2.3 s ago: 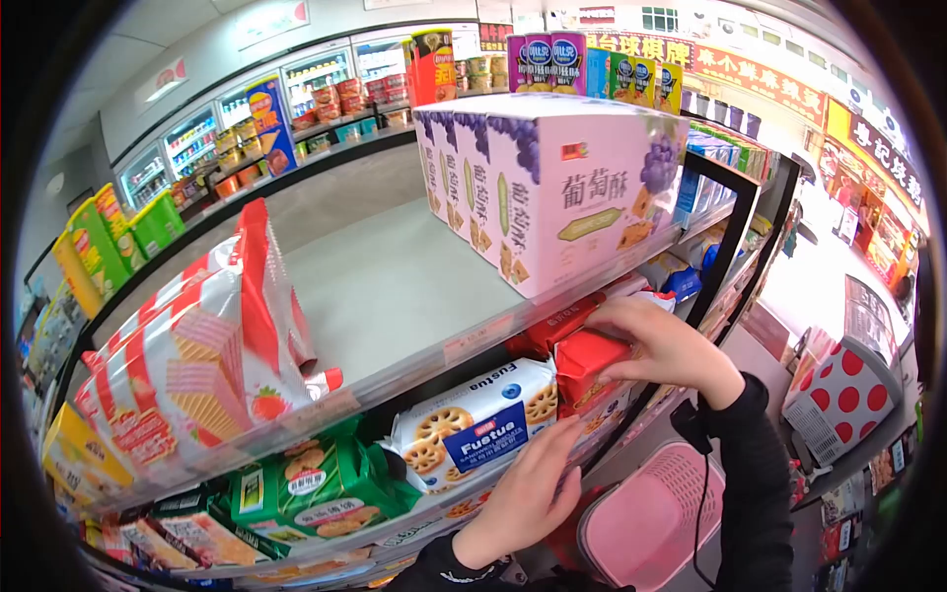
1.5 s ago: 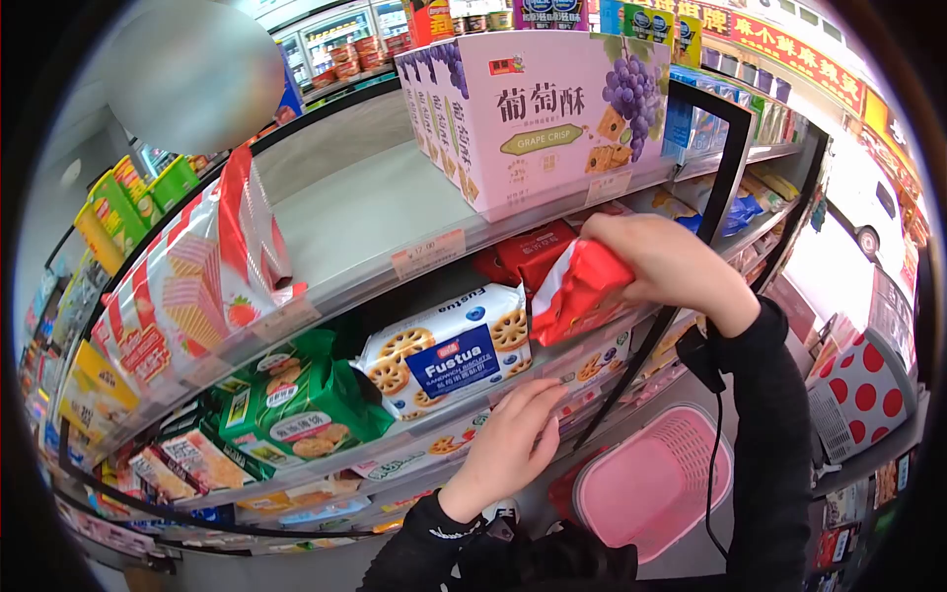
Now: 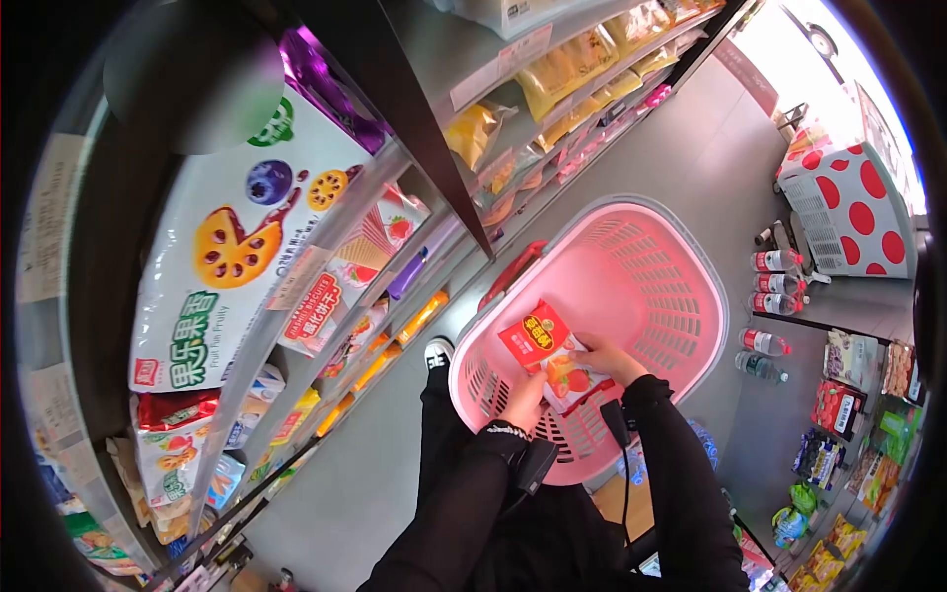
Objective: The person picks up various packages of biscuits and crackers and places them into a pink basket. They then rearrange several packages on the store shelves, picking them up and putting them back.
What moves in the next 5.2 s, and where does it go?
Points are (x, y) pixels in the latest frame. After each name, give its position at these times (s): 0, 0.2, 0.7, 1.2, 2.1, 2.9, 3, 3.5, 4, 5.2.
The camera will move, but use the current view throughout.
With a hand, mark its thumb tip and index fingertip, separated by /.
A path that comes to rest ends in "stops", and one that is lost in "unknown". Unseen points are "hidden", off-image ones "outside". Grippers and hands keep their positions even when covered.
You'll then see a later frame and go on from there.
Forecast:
red and white strawberry pastry pack: (555, 355) (534, 351) (526, 346) (534, 398) (507, 417) (507, 417) (507, 417) (507, 417) (507, 417) hidden
red and white strawberry pastry pack: hidden hidden hidden hidden hidden hidden hidden hidden (552, 451) (527, 373)
left hand: (547, 372)/(552, 365) (541, 368)/(542, 360) (542, 371)/(546, 365) (463, 448)/(471, 417) unknown
right hand: (568, 356)/(561, 339) (556, 356)/(548, 340) (568, 370)/(556, 350) (571, 450)/(564, 419) unknown

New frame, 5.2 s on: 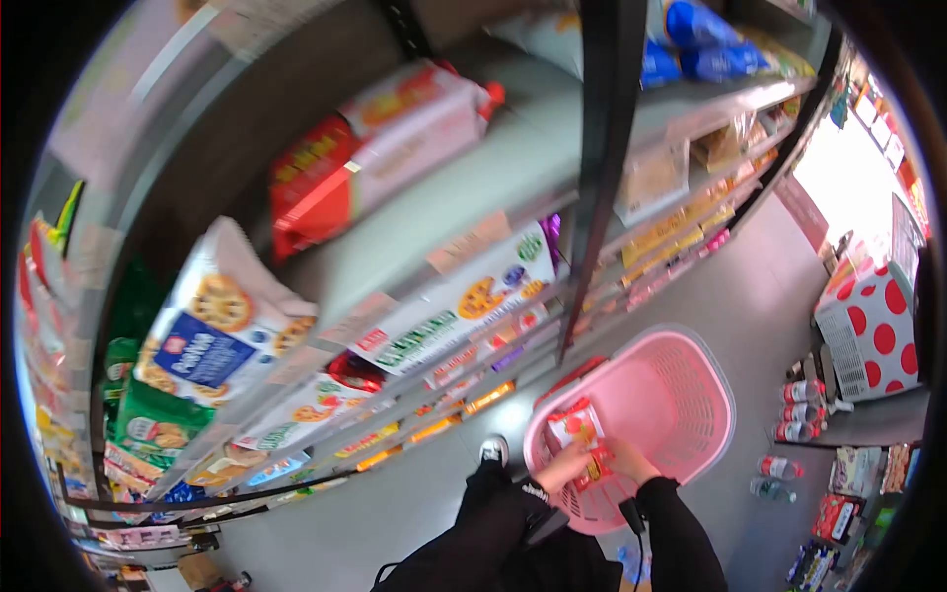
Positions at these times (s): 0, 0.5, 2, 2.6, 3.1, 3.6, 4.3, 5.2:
red and white strawberry pastry pack: (580, 441) (572, 473) (572, 473) (572, 473) hidden hidden hidden hidden
red and white strawberry pastry pack: (377, 152) (377, 152) (493, 325) (604, 457) (581, 447) (582, 460) (571, 432) (571, 432)
white and blue Fustua biscuit pack: (215, 329) (215, 329) (215, 329) (215, 329) (215, 329) (215, 329) (211, 328) (595, 459)
left hand: (591, 455)/(599, 448) (374, 460)/(376, 408) (414, 477)/(464, 378) (584, 480)/(591, 470) (564, 487)/(571, 476) (372, 464)/(383, 432) (204, 433)/(146, 389) (582, 452)/(583, 415)
right hand: (599, 459)/(599, 439) (400, 375)/(367, 327) (662, 437)/(661, 341) (622, 466)/(623, 448) (595, 450)/(601, 432) (560, 457)/(558, 433) (216, 340)/(229, 270) (616, 485)/(611, 476)

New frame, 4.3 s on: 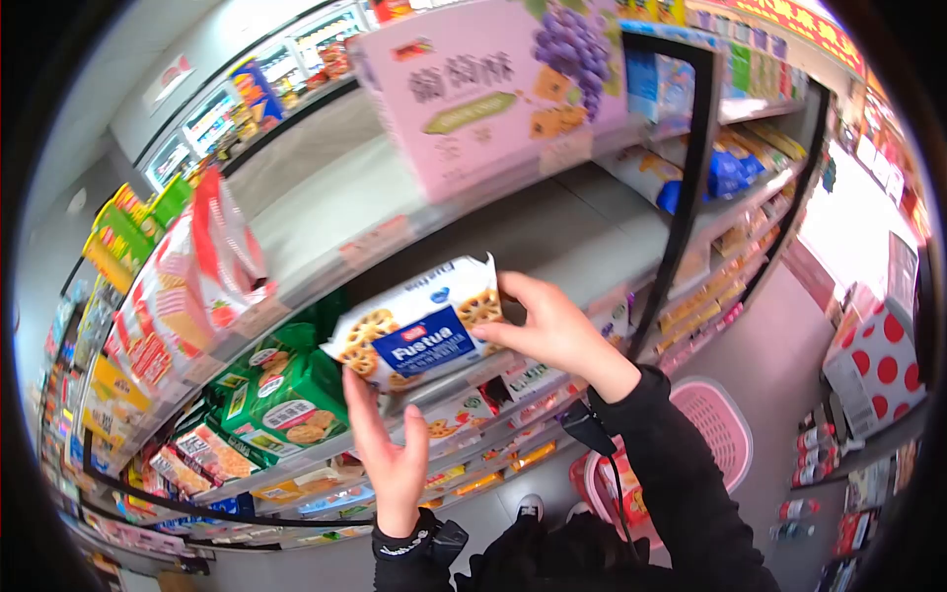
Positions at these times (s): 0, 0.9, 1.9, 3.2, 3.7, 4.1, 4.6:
white and blue Fustua biscuit pack: (419, 333) (643, 486) (632, 493) stops
green scallion cracker pack: (289, 407) (289, 407) (289, 407) (292, 434) (624, 467) (695, 454) (661, 456)
left hand: (408, 410)/(349, 368) (635, 475)/(634, 447) (433, 493)/(436, 469) (306, 520)/(242, 482) (568, 501)/(577, 447) (654, 479)/(658, 442) (588, 490)/(584, 468)
right hand: (480, 329)/(482, 290) (662, 501)/(656, 496) (553, 492)/(547, 468) (342, 483)/(337, 389) (656, 482)/(658, 457) (713, 464)/(710, 461) (672, 461)/(672, 460)

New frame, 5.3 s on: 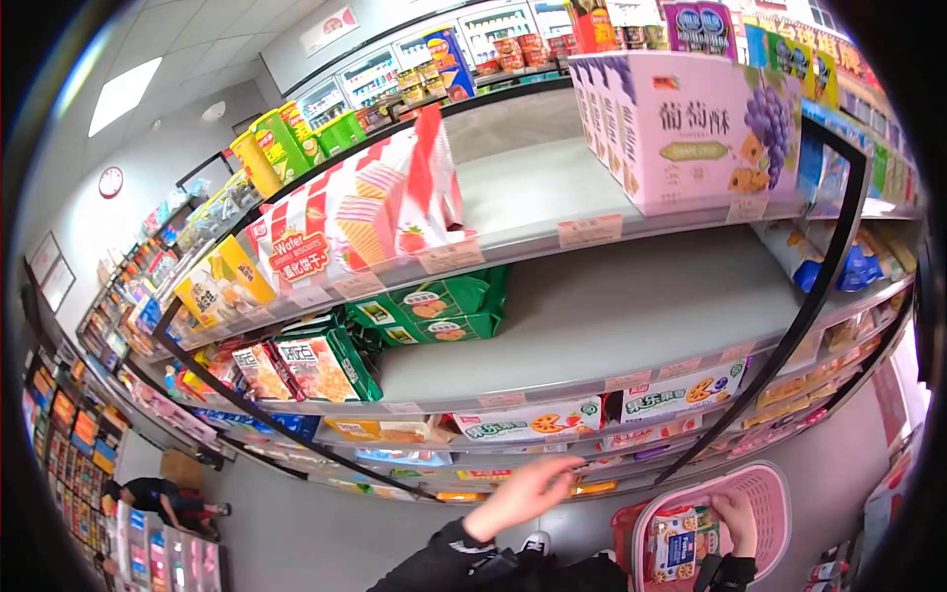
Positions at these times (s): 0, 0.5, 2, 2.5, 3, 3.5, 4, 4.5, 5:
green scallion cracker pack: (441, 324) (438, 315) (729, 521) (712, 533) (717, 528) hidden hidden hidden hidden
green scallion cracker pack: (422, 297) (422, 297) (422, 297) (422, 297) (422, 297) (422, 297) (431, 312) (511, 347) (684, 461)
left hand: (570, 480)/(581, 460) (402, 408)/(402, 380) (716, 520)/(719, 493) (637, 521)/(635, 503) (613, 512)/(616, 495) (443, 394)/(445, 365) (402, 385)/(402, 356) (383, 351)/(434, 334) (630, 474)/(630, 406)
right hand: (715, 499)/(711, 497) (480, 306)/(493, 269) (747, 550)/(743, 539) (720, 546)/(720, 545) (723, 541)/(719, 546) (583, 422)/(586, 393) (490, 301)/(503, 299) (595, 388)/(596, 374) (763, 527)/(756, 467)

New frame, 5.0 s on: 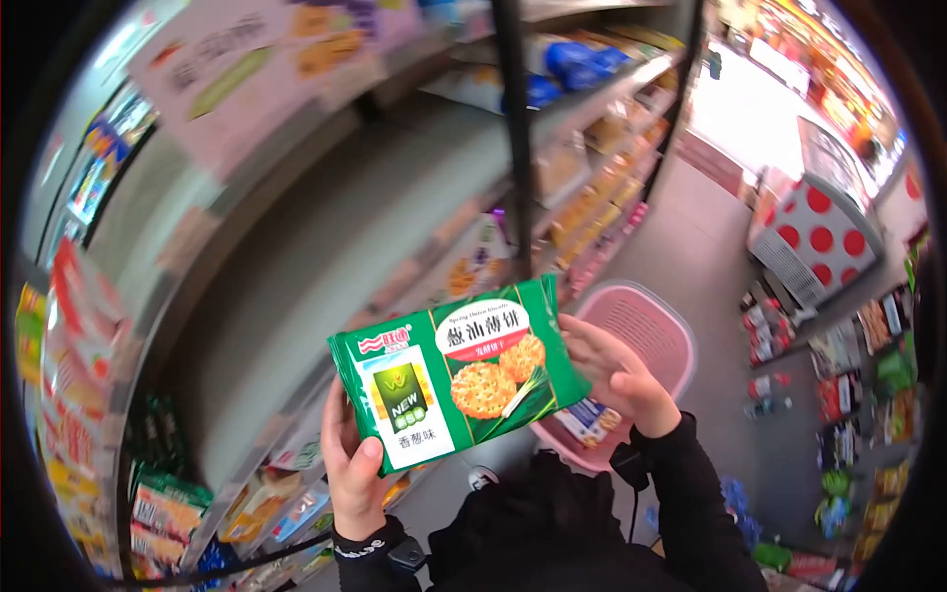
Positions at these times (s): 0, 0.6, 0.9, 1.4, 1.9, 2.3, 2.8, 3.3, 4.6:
green scallion cracker pack: (459, 373) (615, 382) (619, 363) (608, 362) stops
green-edged Haochidian biscuit pack: (167, 508) (167, 508) (167, 508) (167, 508) (167, 508) (167, 508) (147, 516) (363, 452) (631, 323)
left hand: (378, 443)/(355, 363) (577, 386)/(565, 358) (534, 411)/(531, 393) (480, 442)/(482, 430) (234, 504)/(216, 479) (180, 537)/(153, 534) (184, 556)/(152, 555) (356, 526)/(293, 475) (547, 430)/(535, 402)
right hand: (616, 381)/(563, 319) (654, 386)/(645, 376) (647, 374)/(642, 371) (634, 378)/(627, 382) (488, 412)/(467, 379) (184, 507)/(167, 465) (180, 513)/(154, 478) (428, 482)/(404, 429) (649, 340)/(653, 319)

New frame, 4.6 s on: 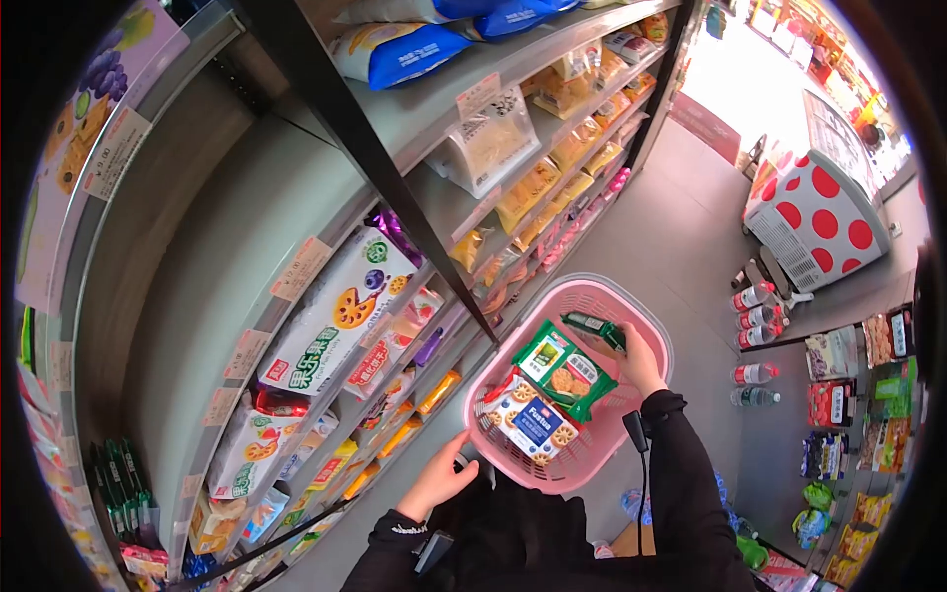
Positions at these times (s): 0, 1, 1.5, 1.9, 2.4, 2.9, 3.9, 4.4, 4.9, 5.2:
green-edged Haochidian biscuit pack: (595, 329) hidden hidden hidden hidden (539, 468) hidden hidden hidden hidden
green-edged Haochidian biscuit pack: (125, 515) (125, 515) (125, 515) (133, 520) (143, 527) (364, 505) (587, 329) (590, 317) hidden hidden
left hand: (478, 466)/(468, 430) (344, 507)/(331, 479) (155, 561)/(141, 548) (158, 559)/(142, 545) (146, 567)/(142, 545) (320, 551)/(317, 514) (431, 485)/(433, 467) (363, 500)/(360, 478) (156, 568)/(139, 556) (151, 543)/(127, 542)
right hand: (616, 349)/(622, 325) (559, 344)/(558, 330) (153, 557)/(130, 538) (114, 518)/(105, 508) (160, 565)/(140, 559) (393, 549)/(386, 501) (578, 338)/(586, 330) (592, 322)/(599, 310) (209, 574)/(191, 551) (126, 507)/(122, 475)

